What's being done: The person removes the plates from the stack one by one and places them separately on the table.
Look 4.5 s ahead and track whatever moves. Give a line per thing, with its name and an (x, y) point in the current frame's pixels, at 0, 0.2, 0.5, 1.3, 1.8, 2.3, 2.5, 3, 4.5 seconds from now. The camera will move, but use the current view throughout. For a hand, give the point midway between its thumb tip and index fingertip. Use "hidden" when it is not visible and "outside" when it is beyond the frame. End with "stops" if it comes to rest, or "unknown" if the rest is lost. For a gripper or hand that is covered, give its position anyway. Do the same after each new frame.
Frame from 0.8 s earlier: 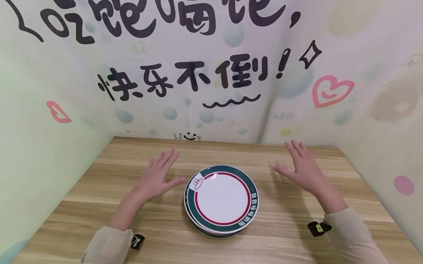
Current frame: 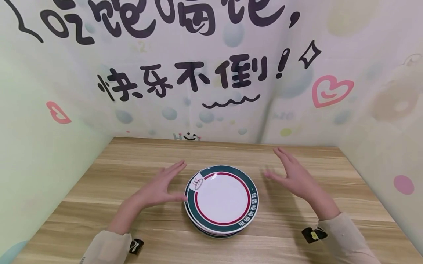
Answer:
white plate with green rim and red ring: (222, 198) (222, 198) (222, 198) (222, 198) (222, 198) (223, 198) (223, 198) (225, 196) (234, 182)
left hand: (187, 180) (190, 185) (191, 189) (194, 191) stops
right hand: (269, 161) (266, 162) (262, 166) (251, 178) (248, 186) (249, 186) (249, 186) (252, 183) (263, 172)

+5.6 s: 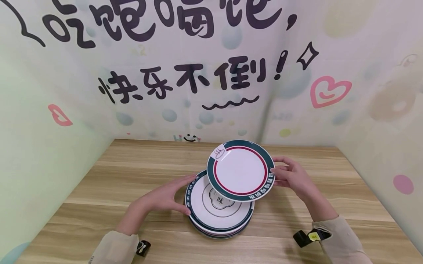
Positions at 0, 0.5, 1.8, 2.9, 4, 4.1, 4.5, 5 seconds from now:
white plate with green rim and red ring: (241, 169) (245, 165) (253, 156) (257, 155) (258, 159) stops
right hand: (269, 163) (273, 161) (279, 158) (279, 160) (282, 163) (281, 163) stops

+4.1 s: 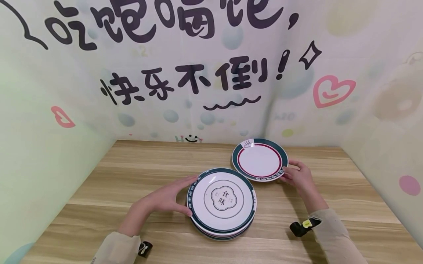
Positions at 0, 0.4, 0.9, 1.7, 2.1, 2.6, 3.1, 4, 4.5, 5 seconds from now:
right hand: (284, 164) (283, 165) (283, 167) (283, 169) (285, 168) (286, 169) (281, 170) (259, 175) (248, 179) (245, 182)

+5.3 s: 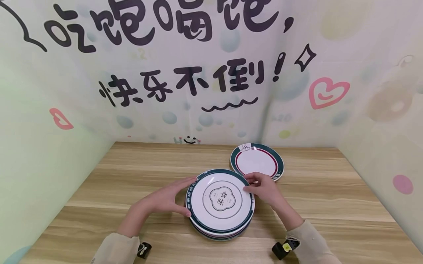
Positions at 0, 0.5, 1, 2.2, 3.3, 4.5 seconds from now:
white blue-edged plate with flower emblem: (222, 199) (223, 198) (223, 197) (233, 194) (247, 186) (272, 169)
right hand: (243, 183) (244, 182) (244, 182) (253, 177) (269, 171) (297, 162)

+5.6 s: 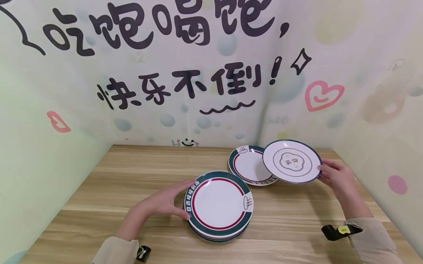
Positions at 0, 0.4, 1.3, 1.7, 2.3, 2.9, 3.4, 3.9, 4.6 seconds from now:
white blue-edged plate with flower emblem: (292, 161) (298, 160) (304, 159) (305, 159) (304, 161) stops
right hand: (316, 163) (319, 164) (322, 167) (322, 168) (320, 169) (321, 173) unknown

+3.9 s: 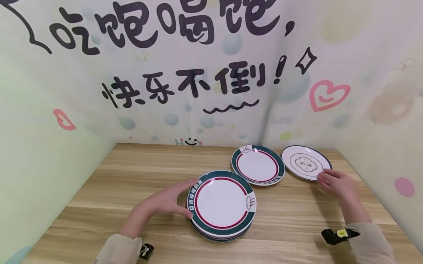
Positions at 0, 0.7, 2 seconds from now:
right hand: (315, 172) (279, 171) (252, 188)

